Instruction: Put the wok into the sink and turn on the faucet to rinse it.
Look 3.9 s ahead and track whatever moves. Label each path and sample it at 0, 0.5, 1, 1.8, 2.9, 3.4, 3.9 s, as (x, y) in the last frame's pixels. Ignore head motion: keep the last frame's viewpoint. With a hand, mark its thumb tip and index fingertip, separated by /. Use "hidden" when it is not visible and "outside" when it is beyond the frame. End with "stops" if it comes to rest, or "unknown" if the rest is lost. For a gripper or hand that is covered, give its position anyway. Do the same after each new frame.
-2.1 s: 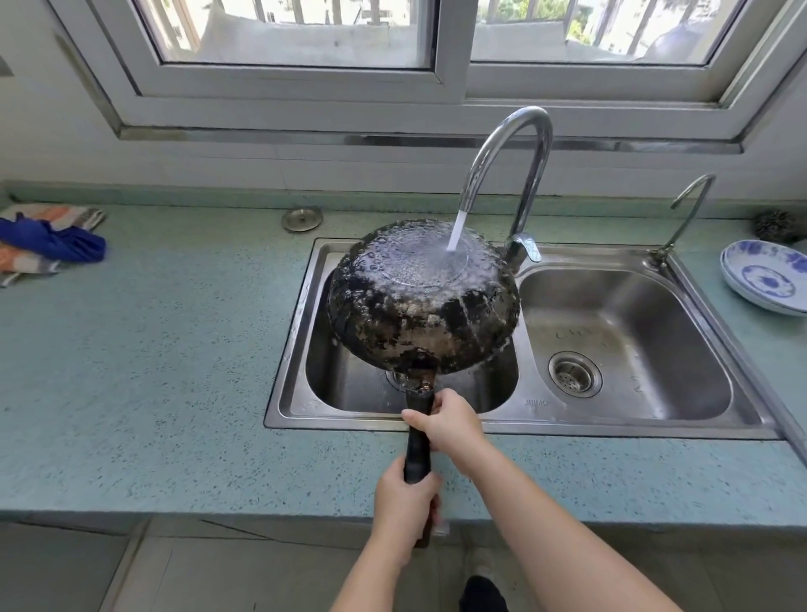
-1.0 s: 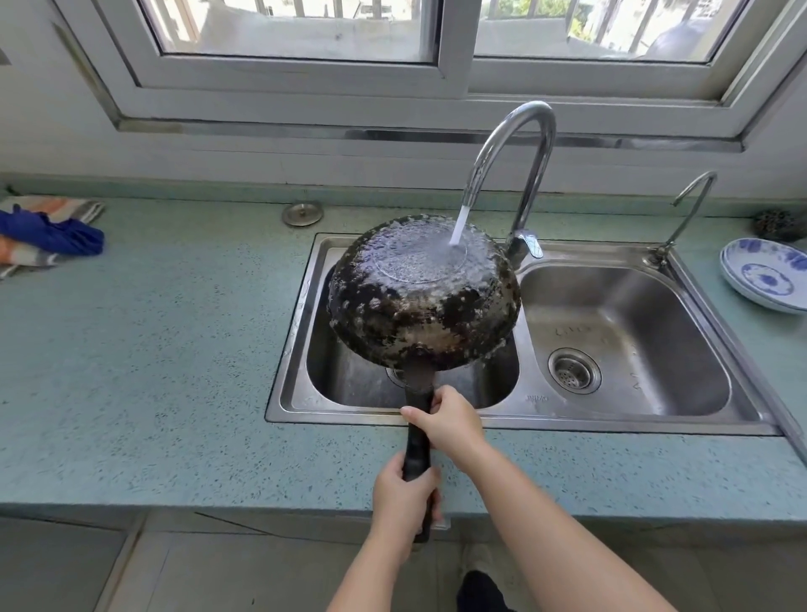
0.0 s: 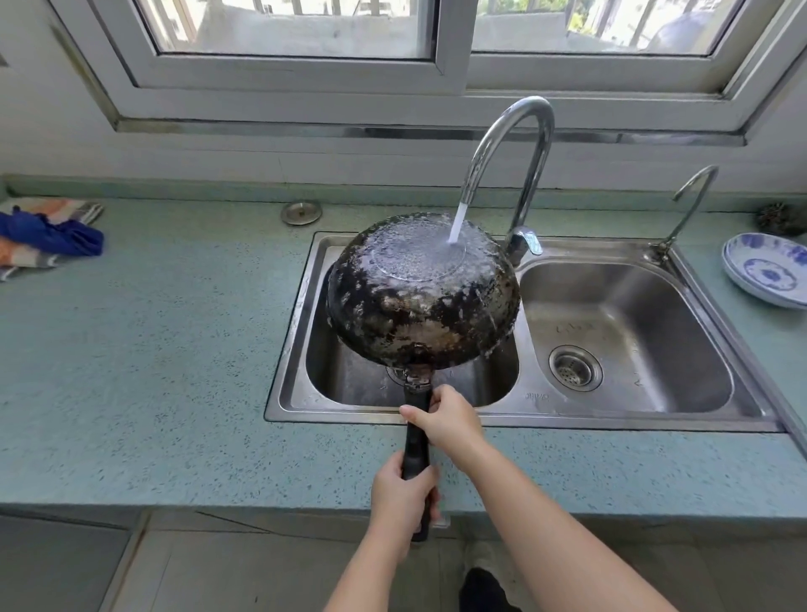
black wok with long handle: (422, 295) (423, 295) (423, 295) (423, 296) (407, 289) (394, 284) (425, 279)
left hand: (432, 471)/(429, 473) (434, 472)/(427, 473) (433, 472)/(428, 474) (432, 473)/(427, 475) (412, 462)/(407, 469) (383, 454)/(382, 452) (411, 467)/(406, 464)
right hand: (397, 402)/(422, 400) (399, 402)/(421, 399) (398, 403)/(421, 398) (400, 401)/(419, 400) (384, 394)/(399, 395) (381, 391)/(385, 399) (403, 387)/(396, 397)

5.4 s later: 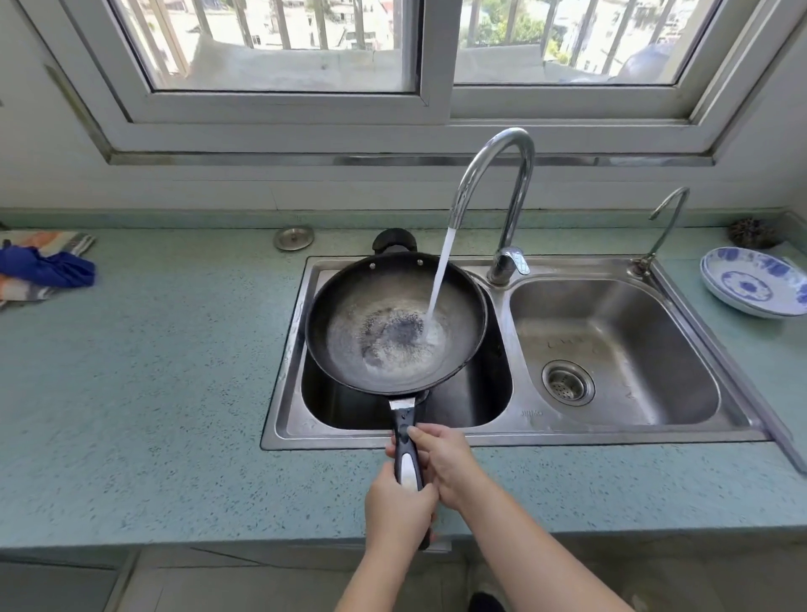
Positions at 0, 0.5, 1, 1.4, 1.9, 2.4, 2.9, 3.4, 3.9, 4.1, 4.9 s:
left hand: (433, 482)/(424, 476) (430, 483)/(418, 477) (432, 471)/(415, 475) (466, 413)/(448, 394) (512, 388)/(504, 357) (515, 380)/(507, 351) (509, 391)/(499, 361) (461, 431)/(454, 398) (412, 459)/(398, 432) (411, 476)/(399, 456) (428, 484)/(428, 475)
right hand: (404, 430)/(395, 432) (410, 441)/(410, 434) (425, 443)/(425, 436) (505, 373)/(503, 365) (533, 304)/(534, 278) (526, 327)/(522, 288) (519, 330)/(521, 294) (508, 358)/(516, 339) (452, 422)/(458, 401) (429, 450)/(431, 435) (395, 465)/(414, 467)

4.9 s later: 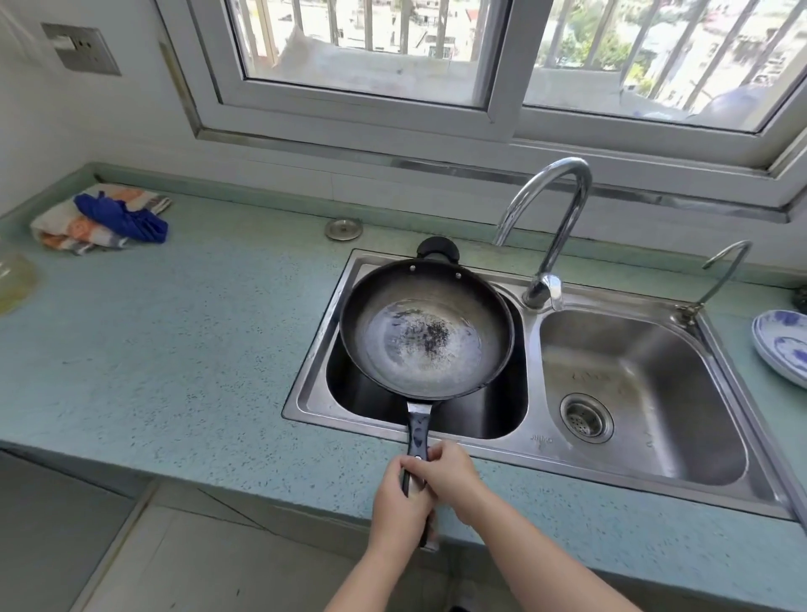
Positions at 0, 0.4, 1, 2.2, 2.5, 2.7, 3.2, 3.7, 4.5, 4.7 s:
black wok with long handle: (427, 331) (430, 328) (430, 329) (445, 314) (443, 311) (441, 308) (437, 310) (440, 309) (406, 312) (400, 310)
left hand: (427, 482)/(429, 474) (446, 478)/(448, 467) (446, 482)/(439, 449) (449, 478)/(453, 461) (438, 485)/(439, 464) (431, 481)/(432, 459) (417, 480)/(406, 474) (413, 473)/(419, 478) (420, 476)/(422, 474) (416, 471)/(422, 470)
right hand: (399, 458)/(417, 464) (410, 451)/(426, 459) (412, 444)/(419, 448) (428, 427)/(431, 437) (421, 423)/(405, 427) (418, 421)/(400, 420) (399, 422)/(392, 429) (404, 431)/(401, 437) (387, 431)/(409, 433) (381, 426)/(409, 430)

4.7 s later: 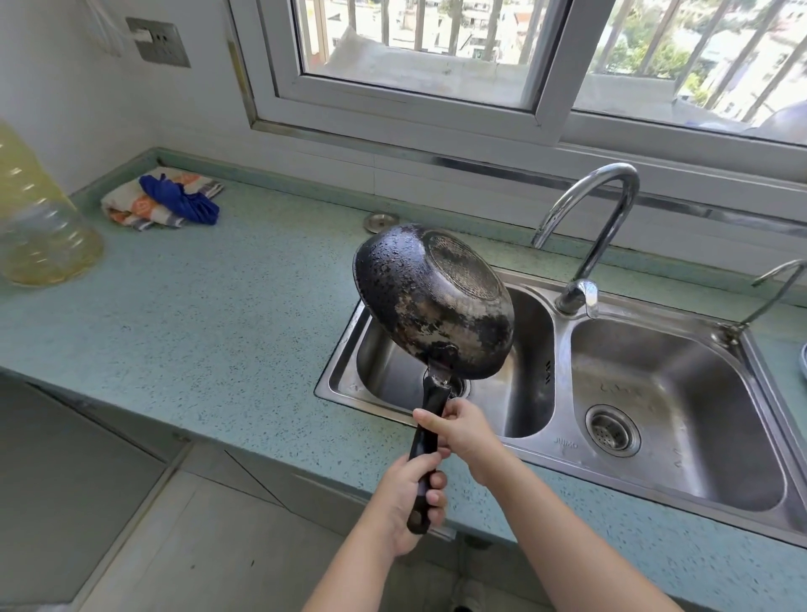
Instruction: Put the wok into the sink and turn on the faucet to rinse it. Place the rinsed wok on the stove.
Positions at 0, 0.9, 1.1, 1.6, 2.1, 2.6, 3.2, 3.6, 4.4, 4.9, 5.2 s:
black wok with long handle: (434, 304) (430, 304) (430, 304) (430, 304) (447, 307) (478, 318) (466, 332) (468, 334) (477, 333) (415, 354) (255, 417)
left hand: (441, 457)/(447, 456) (438, 456)/(446, 455) (438, 457)/(446, 456) (440, 457)/(446, 457) (447, 471)/(445, 468) (462, 490)/(461, 477) (468, 492)/(467, 483) (462, 497)/(461, 490) (469, 492)/(459, 498) (398, 547)/(387, 563) outside
right hand: (410, 411)/(437, 418) (405, 413)/(436, 418) (405, 413)/(438, 418) (406, 413)/(437, 418) (420, 419)/(429, 424) (442, 421)/(437, 430) (439, 430)/(435, 441) (425, 438)/(431, 445) (436, 446)/(439, 456) (369, 487)/(388, 500) (232, 572)/(257, 582)

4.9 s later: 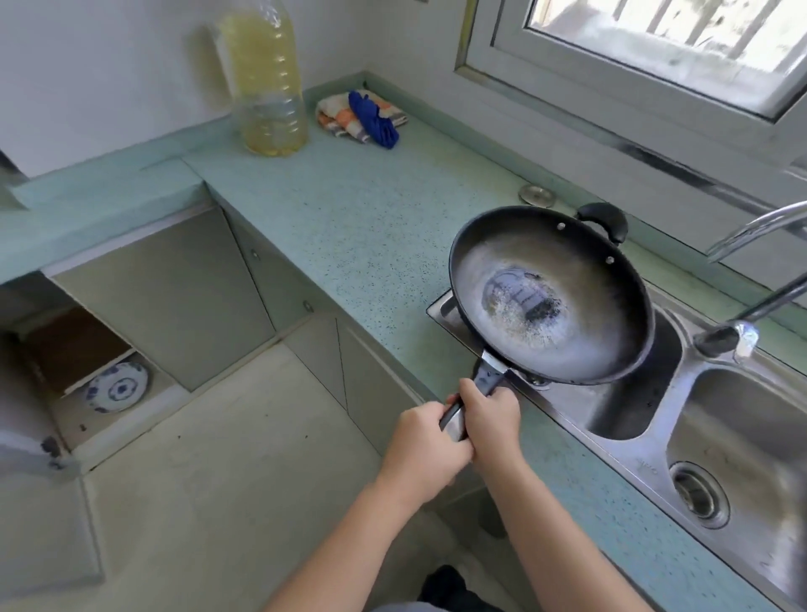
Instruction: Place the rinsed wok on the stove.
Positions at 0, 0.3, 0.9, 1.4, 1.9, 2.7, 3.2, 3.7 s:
black wok with long handle: (550, 297) (413, 279) (61, 319) outside outside outside outside outside
left hand: (470, 438)/(458, 442) (352, 429)/(333, 446) (71, 514)/(51, 534) outside outside outside outside outside
right hand: (458, 389)/(472, 404) (346, 388)/(364, 400) (66, 468)/(81, 474) outside outside outside outside outside

